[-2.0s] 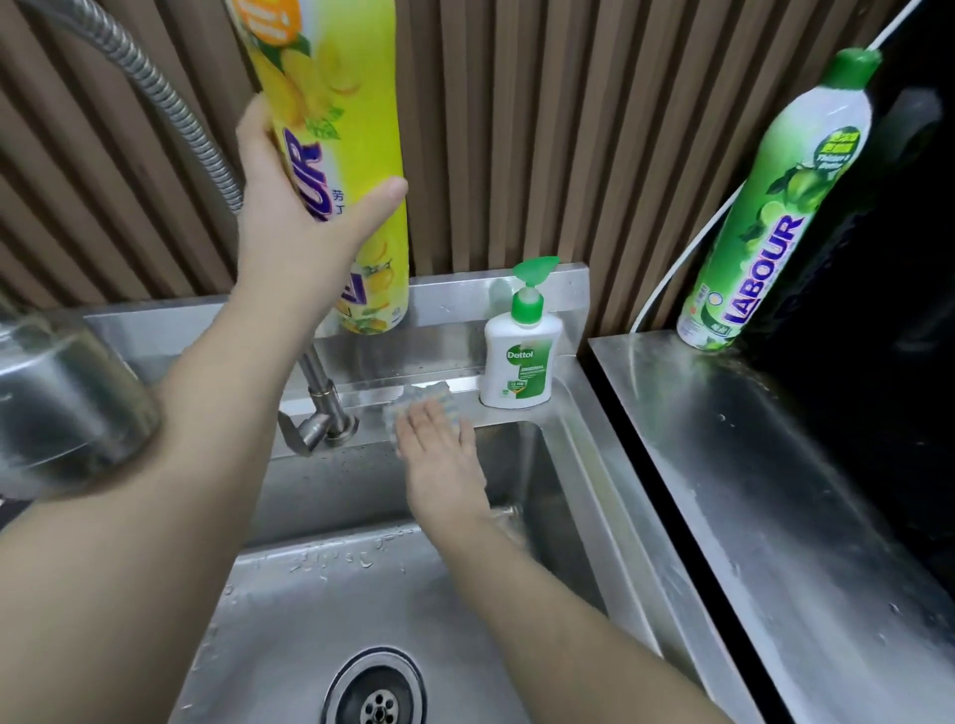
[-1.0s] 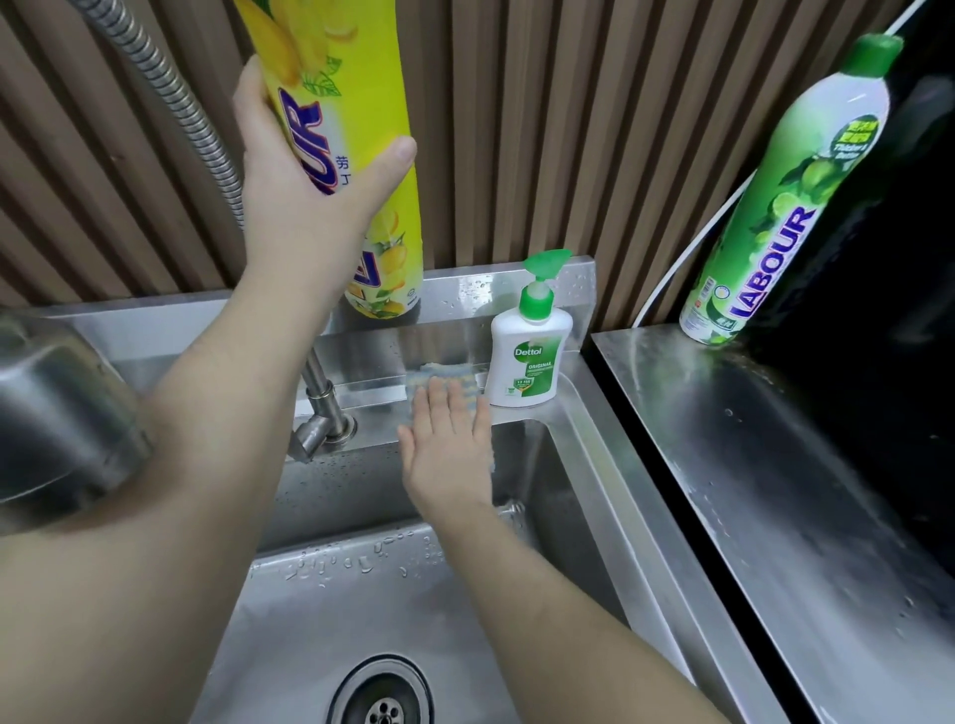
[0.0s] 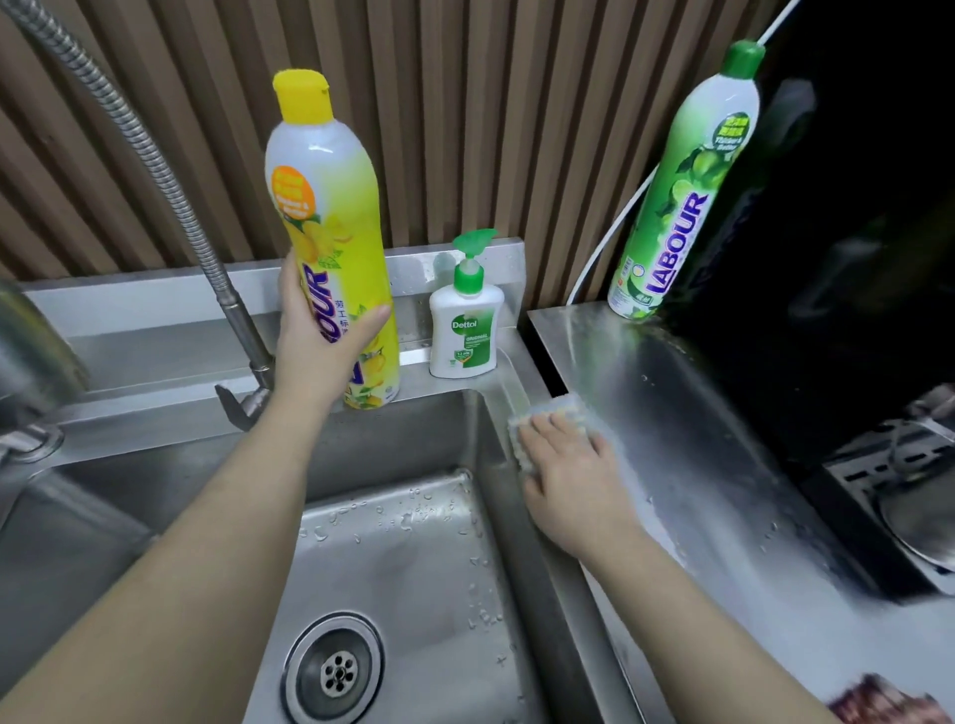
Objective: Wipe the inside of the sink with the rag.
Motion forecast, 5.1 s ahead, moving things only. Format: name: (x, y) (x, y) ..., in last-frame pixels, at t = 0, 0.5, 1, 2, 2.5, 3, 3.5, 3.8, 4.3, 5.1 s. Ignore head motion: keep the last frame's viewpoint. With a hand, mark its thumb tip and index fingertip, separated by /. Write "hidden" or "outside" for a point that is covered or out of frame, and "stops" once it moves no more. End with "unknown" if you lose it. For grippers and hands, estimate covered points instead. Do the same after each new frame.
blue and beige striped rag: (545, 421) (541, 421) (335, 605) (66, 633) (161, 662) (259, 608) (208, 639) (201, 553) (217, 542) outside
yellow dish soap bottle: (334, 251) (362, 368) stops
flexible faucet spout with spray head: (30, 355) (30, 355) outside outside outside hidden hidden hidden hidden hidden
left hand: (388, 307)/(309, 244) (183, 401)/(209, 398) (4, 324)/outside outside outside outside outside outside outside outside
right hand: (530, 469)/(524, 434) (518, 492)/(515, 475) (336, 550)/(308, 514) (119, 544)/(114, 516) (179, 591)/(180, 574) (260, 660)/(268, 607) (242, 698)/(231, 662) (175, 611)/(184, 561) (188, 596)/(202, 548) outside

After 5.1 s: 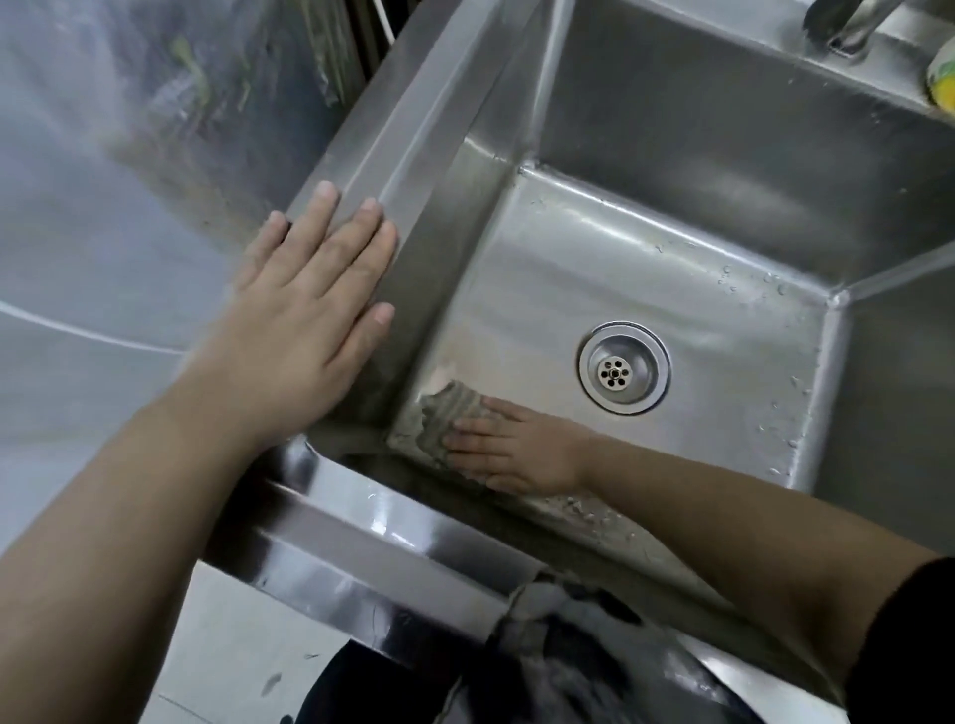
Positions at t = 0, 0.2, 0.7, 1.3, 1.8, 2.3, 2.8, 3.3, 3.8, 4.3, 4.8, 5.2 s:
blue and beige striped rag: (445, 415) (502, 316) (535, 363) (560, 493) (661, 521) (750, 541) (782, 487) (803, 382) (710, 253) (719, 281) (699, 238) (811, 430)
left hand: (386, 298)/(380, 227) (386, 296)/(380, 224) (371, 430)/(371, 337) (624, 468)/(634, 461) (617, 527)/(660, 536) (681, 541)/(715, 555) (717, 502)/(747, 503) (778, 433)/(788, 396) (717, 290)/(706, 253) (714, 328)/(703, 306) (722, 291)/(717, 247) (773, 493)/(785, 465)
right hand: (485, 470)/(456, 447) (501, 375)/(490, 340) (542, 431)/(528, 399) (889, 585)/(925, 521) outside outside outside outside outside outside outside outside

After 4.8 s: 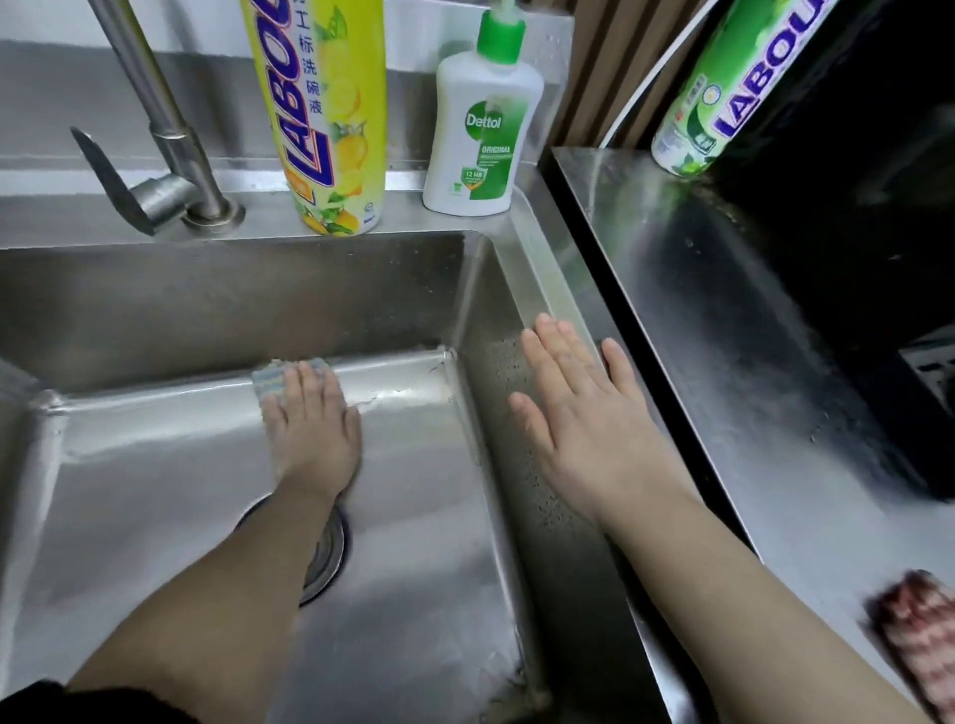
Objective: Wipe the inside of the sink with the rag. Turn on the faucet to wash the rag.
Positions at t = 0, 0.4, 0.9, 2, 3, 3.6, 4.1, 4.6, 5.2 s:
blue and beige striped rag: (289, 379) (472, 493) (526, 674) (466, 702) hidden hidden hidden outside outside
left hand: (348, 407)/(323, 371) (483, 569)/(488, 524) (486, 720)/(531, 678) (462, 679)/(442, 651) unknown
right hand: (521, 391)/(526, 315) (579, 528)/(591, 438) (634, 711)/(641, 597) outside/(645, 623) unknown

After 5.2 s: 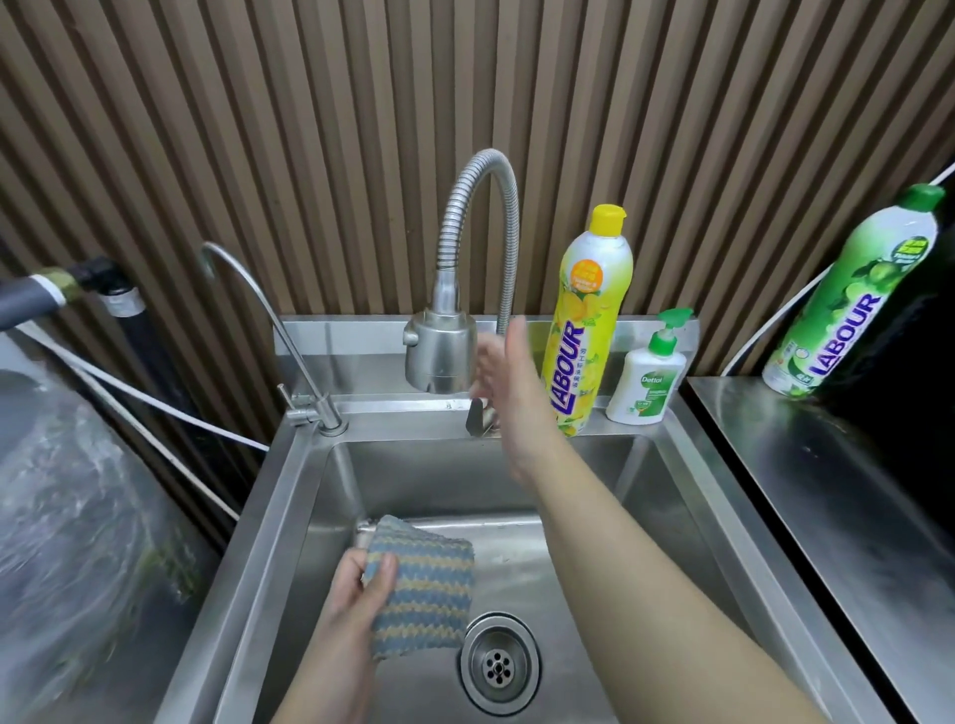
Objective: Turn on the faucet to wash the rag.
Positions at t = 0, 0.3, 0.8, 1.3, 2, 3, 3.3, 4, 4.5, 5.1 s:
blue and beige striped rag: (422, 588) (466, 570) (500, 576) (509, 576) (472, 587) (462, 571) (485, 562) (479, 566) stops
flexible faucet spout with spray head: (440, 351) (483, 334) (547, 318) (520, 339) (498, 349) stops
left hand: (397, 554)/(394, 577) (461, 542)/(450, 551) (475, 551)/(480, 556) (483, 549)/(483, 566) (448, 563)/(459, 567) (444, 539)/(447, 550) (465, 523)/(468, 536) (471, 554)/(466, 538) (456, 520)/(462, 536) (473, 557)/(468, 544)
right hand: (500, 316)/(441, 336) (441, 339)/(471, 309) (508, 326)/(529, 283) (498, 335)/(515, 292) (520, 361)/(513, 367) (524, 451)/(516, 446) (507, 511)/(487, 544) (480, 551)/(486, 531) (484, 506)/(490, 530) (480, 553)/(483, 541)

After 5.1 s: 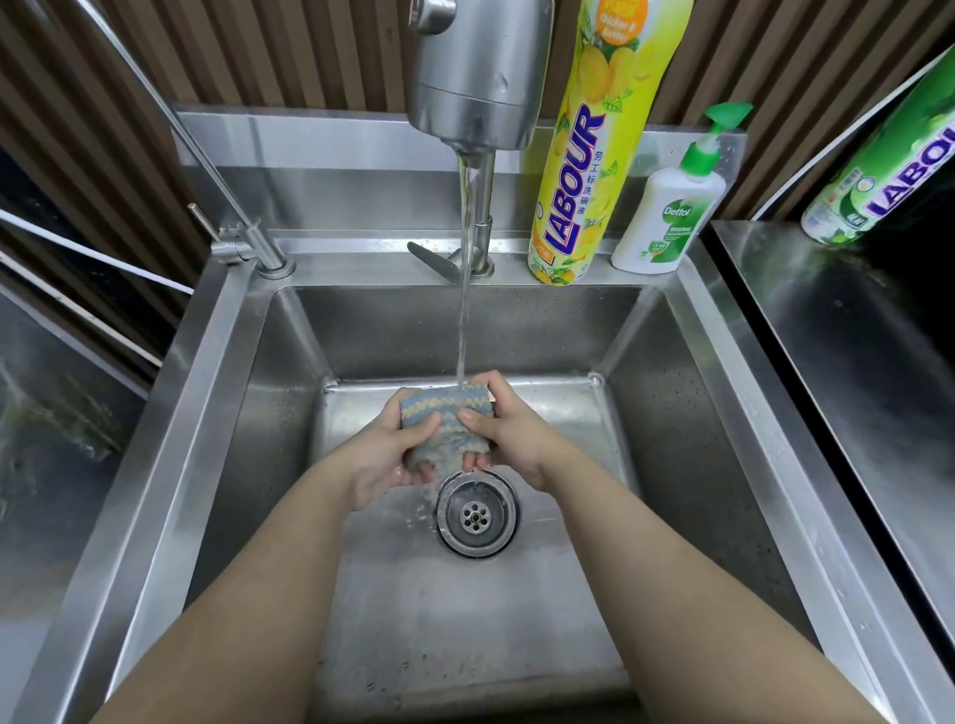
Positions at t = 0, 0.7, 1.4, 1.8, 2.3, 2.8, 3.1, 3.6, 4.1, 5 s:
blue and beige striped rag: (448, 424) (448, 442) (449, 453) (456, 455) (456, 449) (457, 447) (458, 474) (428, 458) (377, 408) (439, 405)
metal faucet lever handle: (434, 261) (434, 261) (434, 261) (434, 261) (434, 261) (434, 261) (434, 261) (434, 261) (413, 232) (453, 255)
left hand: (448, 415)/(443, 401) (443, 415)/(432, 433) (430, 408)/(448, 446) (434, 415)/(471, 437) (470, 452)/(459, 431) (433, 416)/(443, 446) (448, 460)/(454, 479) (411, 429)/(425, 448) (355, 398)/(375, 386) (413, 383)/(429, 372)
right hand: (457, 411)/(460, 398) (458, 433)/(469, 432) (463, 426)/(476, 441) (477, 428)/(478, 434) (472, 439)/(468, 441) (474, 427)/(487, 441) (466, 442)/(484, 460) (479, 385)/(460, 427) (386, 220)/(394, 235) (527, 305)/(507, 309)

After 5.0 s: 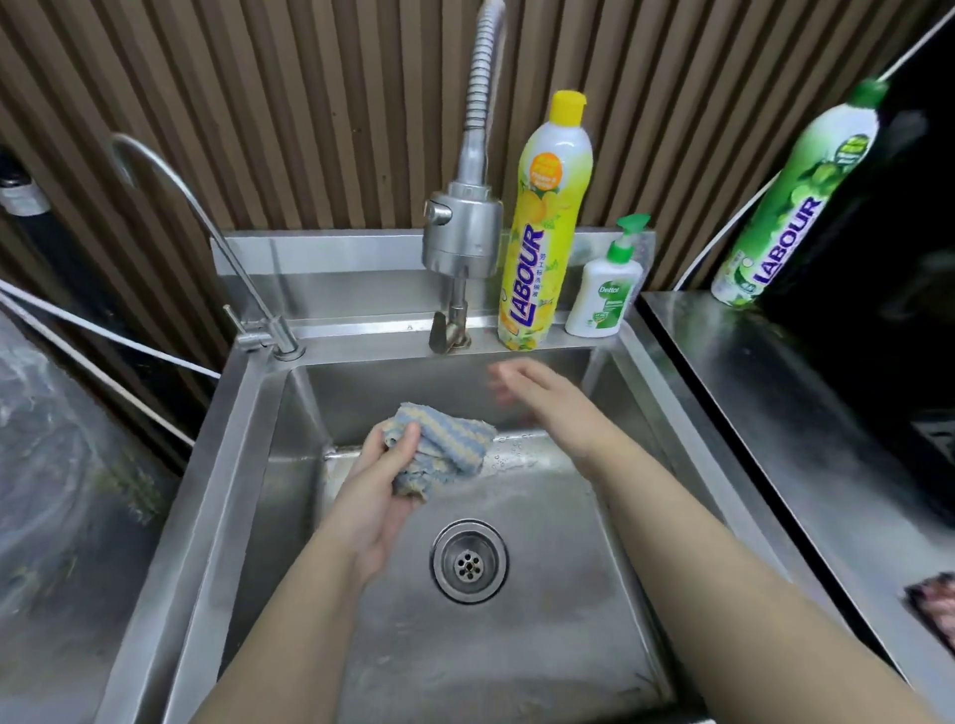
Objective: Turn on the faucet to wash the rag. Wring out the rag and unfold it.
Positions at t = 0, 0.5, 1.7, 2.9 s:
blue and beige striped rag: (439, 446) (749, 548) (920, 484) (954, 397)
left hand: (419, 429)/(429, 423) (742, 571)/(725, 467) (936, 358)/(865, 393) outside/(948, 314)
right hand: (500, 367)/(485, 371) (814, 498)/(802, 517) (918, 406)/(910, 405) outside

